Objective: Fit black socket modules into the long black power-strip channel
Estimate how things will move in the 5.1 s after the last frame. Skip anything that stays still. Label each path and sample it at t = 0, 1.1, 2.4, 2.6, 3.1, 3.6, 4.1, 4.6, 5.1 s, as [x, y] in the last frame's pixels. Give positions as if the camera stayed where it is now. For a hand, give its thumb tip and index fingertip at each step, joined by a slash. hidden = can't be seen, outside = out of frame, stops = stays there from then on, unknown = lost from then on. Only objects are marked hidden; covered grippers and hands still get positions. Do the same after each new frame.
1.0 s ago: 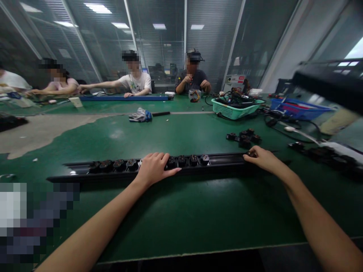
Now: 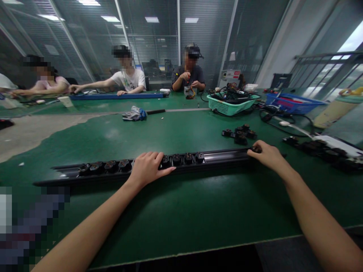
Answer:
black socket module: [257, 150] hidden [239, 134] hidden hidden hidden hidden hidden hidden
black socket module: [200, 157] [200, 157] [200, 157] [200, 157] [200, 157] [200, 157] [200, 157] [204, 156] [210, 155]

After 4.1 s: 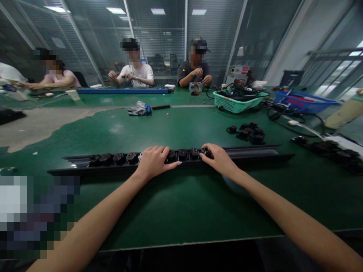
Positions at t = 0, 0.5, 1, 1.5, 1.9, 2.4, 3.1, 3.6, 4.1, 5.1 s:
black socket module: [206, 153] [210, 152] [215, 151] [218, 151] [222, 149] [225, 149] [226, 150] [227, 151] [233, 149] [272, 145]
right hand: [201, 155]/[202, 152] [204, 154]/[206, 152] [209, 154]/[211, 152] [212, 153]/[215, 150] [217, 152]/[220, 150] [219, 152]/[223, 149] [220, 152]/[221, 151] [221, 151]/[224, 149] [226, 150]/[230, 149] [262, 147]/[269, 146]

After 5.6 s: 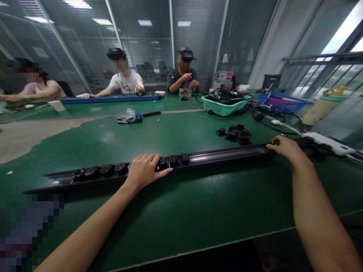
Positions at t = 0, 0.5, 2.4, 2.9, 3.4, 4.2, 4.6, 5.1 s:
black socket module: [275, 142] [275, 134] hidden hidden hidden hidden hidden hidden
black socket module: [185, 159] [185, 159] [185, 159] [185, 159] [185, 159] [197, 157] [205, 156] [211, 155]
pile of black socket modules: [237, 134] [237, 134] [250, 126] hidden hidden [278, 139] stops
right hand: [265, 145]/[271, 144] [267, 133]/[272, 132] [246, 127]/[247, 127] unknown

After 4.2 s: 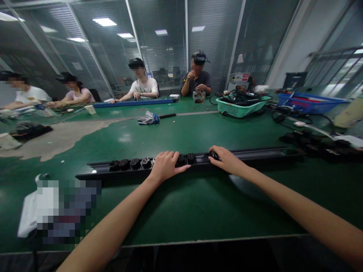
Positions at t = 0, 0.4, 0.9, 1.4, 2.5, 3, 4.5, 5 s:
black socket module: [214, 155] [222, 154] [227, 153] [233, 152] [250, 148] [257, 146] [295, 143] [302, 140]
right hand: [210, 158]/[209, 155] [219, 157]/[218, 153] [221, 155]/[223, 154] [227, 154]/[231, 153] [242, 150]/[247, 150] [249, 150]/[255, 150] [285, 145]/[291, 146] unknown

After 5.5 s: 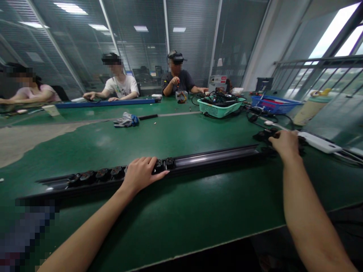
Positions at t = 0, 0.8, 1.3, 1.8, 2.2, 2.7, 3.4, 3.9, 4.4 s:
black socket module: [170, 163] [170, 163] [170, 163] [170, 163] [169, 165] [174, 162] [186, 160] [194, 159] [204, 156]
right hand: [268, 135]/[273, 135] [244, 134]/[246, 133] [264, 139]/[264, 139] [250, 131]/[247, 130] [165, 170]/[166, 164] [169, 168]/[170, 164] [181, 165]/[181, 163] [189, 164]/[188, 161] [199, 162]/[198, 158]

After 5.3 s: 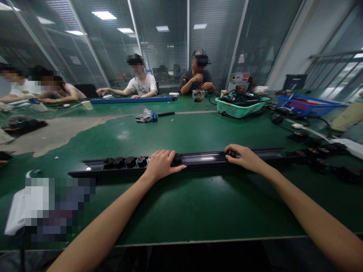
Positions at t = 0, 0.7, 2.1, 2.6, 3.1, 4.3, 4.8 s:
black socket module: [231, 153] [239, 152] [262, 149] [267, 148] [281, 146] [280, 143] [294, 146]
right hand: [227, 157]/[226, 154] [232, 155]/[235, 153] [254, 150]/[262, 150] [258, 150]/[266, 151] [271, 149]/[279, 150] [273, 143]/[279, 142] [287, 148]/[290, 147]

